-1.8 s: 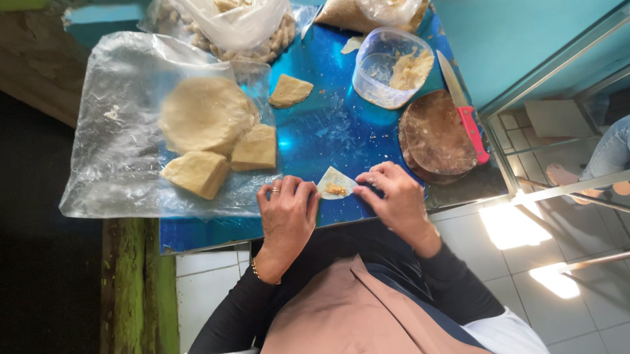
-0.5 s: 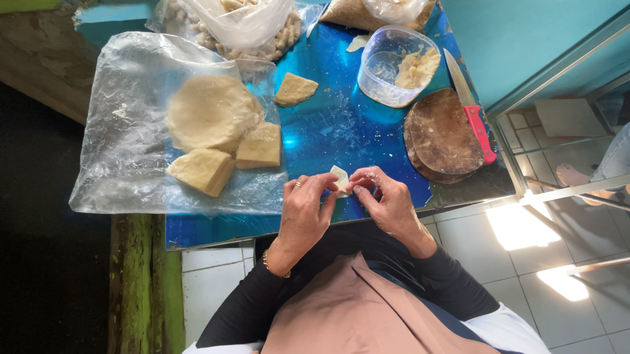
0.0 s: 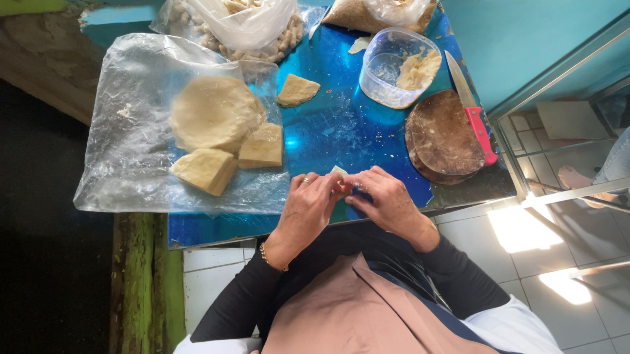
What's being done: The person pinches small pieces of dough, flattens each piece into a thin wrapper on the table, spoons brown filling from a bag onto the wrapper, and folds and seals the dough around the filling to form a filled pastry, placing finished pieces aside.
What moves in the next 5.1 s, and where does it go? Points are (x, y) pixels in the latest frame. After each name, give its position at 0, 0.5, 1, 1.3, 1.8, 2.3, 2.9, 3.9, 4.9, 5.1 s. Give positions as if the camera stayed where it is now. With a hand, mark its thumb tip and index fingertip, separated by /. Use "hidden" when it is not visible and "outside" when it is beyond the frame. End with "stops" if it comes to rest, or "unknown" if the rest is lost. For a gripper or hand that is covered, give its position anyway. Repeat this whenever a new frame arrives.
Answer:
thin triangular dough wrapper: (340, 176) (337, 174) (337, 172) (335, 168) (336, 168) (334, 166) (337, 161) hidden hidden hidden
left hand: (338, 194)/(340, 183) (334, 181)/(330, 171) (331, 172)/(326, 160) (334, 181)/(331, 178) (329, 170)/(326, 167) (329, 168)/(329, 168) (332, 166)/(330, 163) outside (285, 102)/(286, 99) (285, 100)/(287, 96)
right hand: (347, 197)/(345, 182) (341, 182)/(343, 176) (343, 187)/(343, 181) (338, 174)/(341, 169) (338, 179)/(341, 173) (341, 175)/(343, 170) (344, 164)/(344, 159) (382, 137)/(380, 115) (298, 90)/(300, 87) (299, 87)/(300, 84)

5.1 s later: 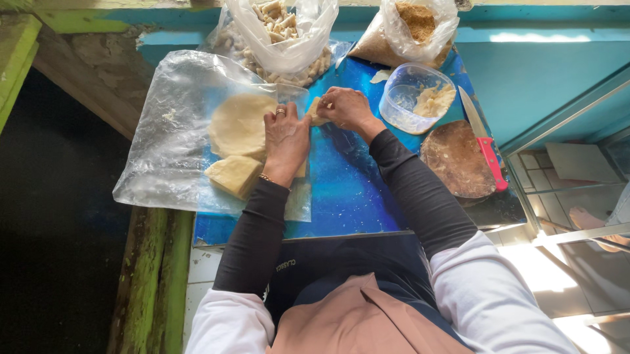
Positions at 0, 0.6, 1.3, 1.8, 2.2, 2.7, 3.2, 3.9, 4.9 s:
thin triangular dough wrapper: (317, 110) (314, 111) (320, 107) (359, 99) (359, 179) (365, 188) stops
left hand: (307, 123)/(309, 120) (302, 123)/(301, 124) (307, 127)/(306, 130) (304, 129)/(305, 131) (320, 150)/(335, 145) (334, 199)/(344, 195) (337, 205)/(346, 197) stops
right hand: (320, 113)/(321, 110) (316, 116)/(319, 110) (326, 95)/(327, 98) (369, 83)/(368, 86) (361, 192)/(360, 188) (403, 169)/(399, 154) (432, 120)/(431, 117) (431, 132)/(431, 120) (382, 174)/(368, 162)

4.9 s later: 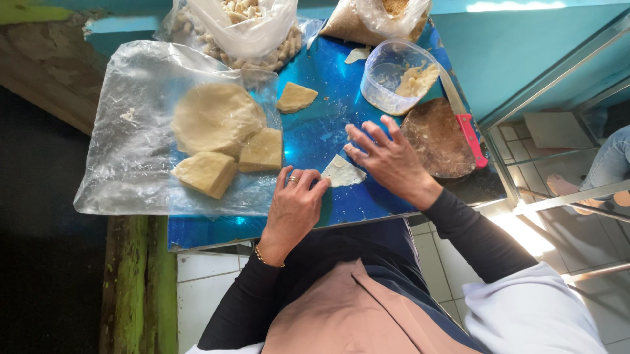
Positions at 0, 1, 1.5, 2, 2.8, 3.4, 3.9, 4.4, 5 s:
small white plastic spoon: hidden hidden hidden hidden (410, 16) (374, 135) (349, 169) (351, 167) (368, 155)
left hand: (318, 192)/(327, 182) (319, 192)/(328, 182) (320, 208)/(330, 192) (321, 220)/(331, 204) (318, 218)/(328, 202) (317, 206)/(325, 195) (310, 192)/(318, 180) (320, 192)/(333, 175) (313, 193)/(323, 176)
right hand: (362, 156)/(346, 145) (406, 107)/(414, 94) (397, 21)/(402, 18) (410, 23)/(417, 30) (433, 13)/(430, 18) (402, 127)/(398, 128) (370, 163)/(369, 161) (370, 162)/(367, 158) (392, 151)/(390, 150)

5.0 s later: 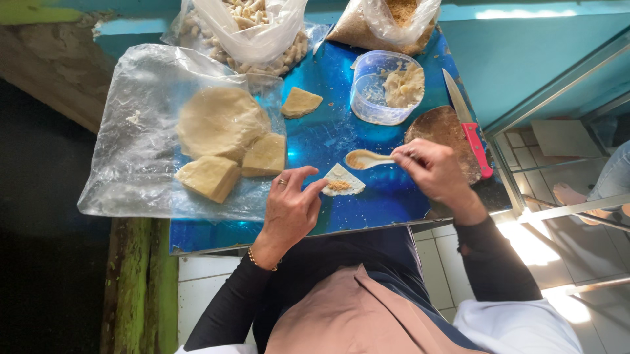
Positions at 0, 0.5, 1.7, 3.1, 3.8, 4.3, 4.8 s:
small white plastic spoon: (372, 159) (422, 9) hidden hidden hidden hidden hidden
left hand: (316, 196)/(327, 180) (322, 202)/(331, 184) (326, 185)/(324, 179) (333, 189)/(333, 182) (333, 173)/(328, 168) (337, 176)/(334, 178) (335, 178)/(334, 178)
right hand: (397, 156)/(395, 155) (442, 10)/(433, 3) (352, 184)/(355, 172) (341, 185)/(340, 178) (341, 182)/(343, 175) (346, 176)/(349, 171) (344, 174)/(347, 171)

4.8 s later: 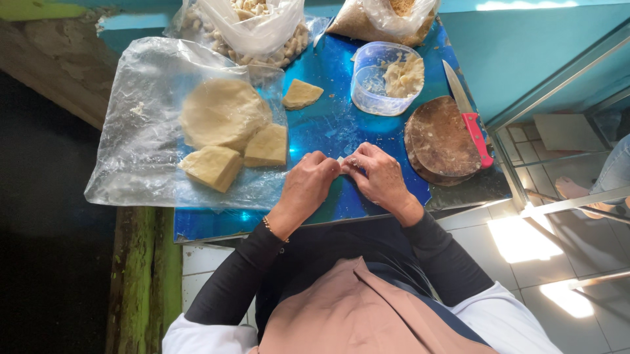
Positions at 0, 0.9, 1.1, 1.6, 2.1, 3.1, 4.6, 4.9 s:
thin triangular dough wrapper: hidden hidden hidden hidden hidden (297, 92) (347, 172) (350, 176)
left hand: (335, 172)/(334, 172) (335, 168)/(335, 163) (336, 162)/(339, 159) (334, 150)/(333, 157) (339, 159)/(334, 166) (312, 130)/(306, 113) (332, 185)/(337, 175) (334, 191)/(338, 185)
right hand: (344, 168)/(347, 164) (346, 164)/(347, 161) (348, 164)/(347, 155) (343, 156)/(341, 150) outside (306, 94)/(306, 90) (358, 195)/(345, 178) (417, 113)/(414, 89)

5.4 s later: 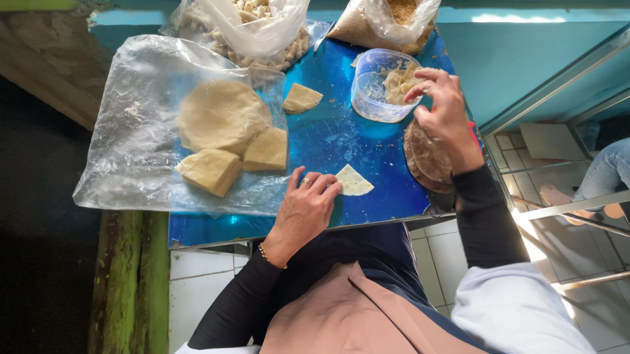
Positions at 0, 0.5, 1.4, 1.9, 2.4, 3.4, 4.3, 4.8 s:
small white plastic spoon: hidden hidden hidden (405, 25) (401, 21) (420, 22) (407, 56) (358, 182)
left hand: (330, 198)/(338, 188) (330, 202)/(338, 189) (333, 211)/(340, 198) (335, 227)/(340, 213) (334, 230)/(340, 215) (330, 228)/(339, 214) (327, 224)/(336, 212) (325, 205)/(338, 185)
right hand: (420, 107)/(408, 99) (373, 174)/(349, 166) (411, 20)/(411, 13) (417, 26)/(419, 20) (414, 12)/(408, 14) (447, 18)/(439, 19) (444, 49)/(434, 48) (384, 177)/(376, 174)

